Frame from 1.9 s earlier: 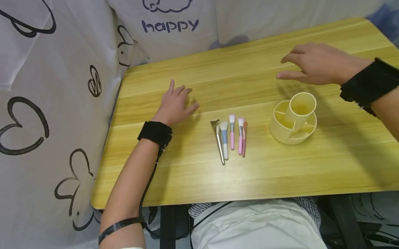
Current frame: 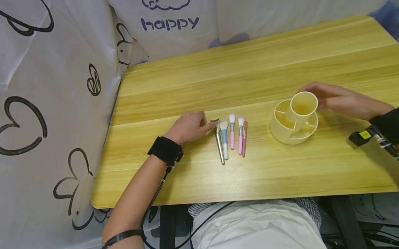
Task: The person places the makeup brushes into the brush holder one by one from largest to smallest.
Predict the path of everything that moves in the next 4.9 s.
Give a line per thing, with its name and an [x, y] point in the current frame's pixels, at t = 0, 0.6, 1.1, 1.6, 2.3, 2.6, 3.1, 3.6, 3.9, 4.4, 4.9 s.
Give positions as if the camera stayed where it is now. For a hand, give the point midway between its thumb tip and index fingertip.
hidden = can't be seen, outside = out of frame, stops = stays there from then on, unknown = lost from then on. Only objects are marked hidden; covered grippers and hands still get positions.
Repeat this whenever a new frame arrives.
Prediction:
gold flat makeup brush: [219, 141] [218, 141] [218, 141] [216, 141] [213, 132] [216, 122] [228, 114] [236, 105] [242, 103] [252, 101] [265, 100]
left hand: [208, 127] [210, 131] [213, 133] [215, 137] [216, 127] [218, 117] [227, 112] [234, 105] [239, 103] [249, 102] [260, 101]
right hand: [300, 99] [293, 114] [292, 116] [289, 118] stops

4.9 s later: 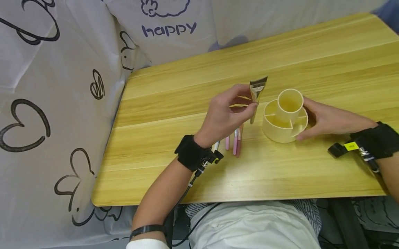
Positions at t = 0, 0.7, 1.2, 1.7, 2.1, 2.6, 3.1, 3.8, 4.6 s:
gold flat makeup brush: [256, 100] [273, 98] [279, 99] [282, 104] [286, 110] [302, 120] stops
left hand: [251, 102] [265, 100] [272, 101] [275, 106] [275, 113] [271, 114] [257, 112] [246, 112] [226, 116]

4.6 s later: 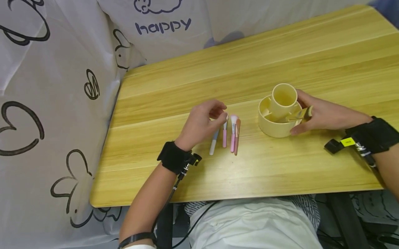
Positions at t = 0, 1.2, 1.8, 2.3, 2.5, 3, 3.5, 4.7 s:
blue and white makeup brush: [214, 139] [214, 139] [217, 137] [217, 137] [217, 136] [215, 132] [217, 127] [226, 121]
left hand: [223, 113] [216, 124] [216, 131] [216, 132] [216, 131] [214, 127] [216, 126] [222, 116]

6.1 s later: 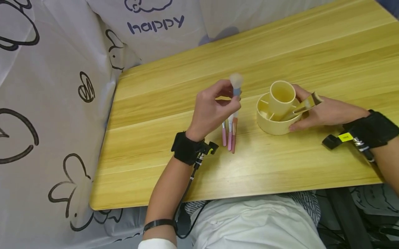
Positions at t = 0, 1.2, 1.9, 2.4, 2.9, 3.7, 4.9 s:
blue and white makeup brush: [236, 95] [254, 89] [262, 95] [266, 102] [272, 117] stops
left hand: [235, 95] [252, 89] [259, 97] [263, 103] [259, 106] [239, 108] [223, 124]

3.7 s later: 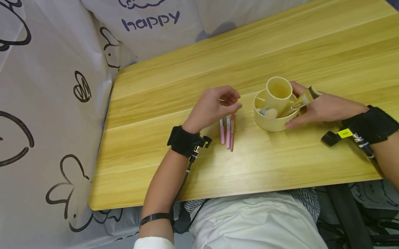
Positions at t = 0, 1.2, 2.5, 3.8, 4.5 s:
small pink makeup brush: [222, 129] [222, 127] [217, 125] [220, 117] [227, 114]
left hand: [237, 105] [221, 122] [218, 123] [220, 116] [226, 115]

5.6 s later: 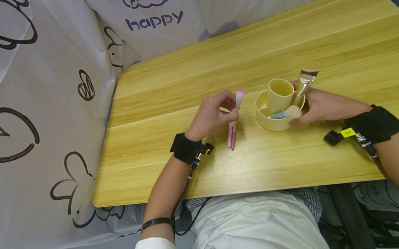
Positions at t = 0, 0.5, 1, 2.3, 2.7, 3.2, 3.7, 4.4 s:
small pink makeup brush: [237, 107] [239, 106] [241, 102] [257, 94] [261, 101] [263, 111] stops
left hand: [233, 109] [235, 108] [237, 106] [251, 98] [256, 102] [250, 99] [243, 102] [238, 117]

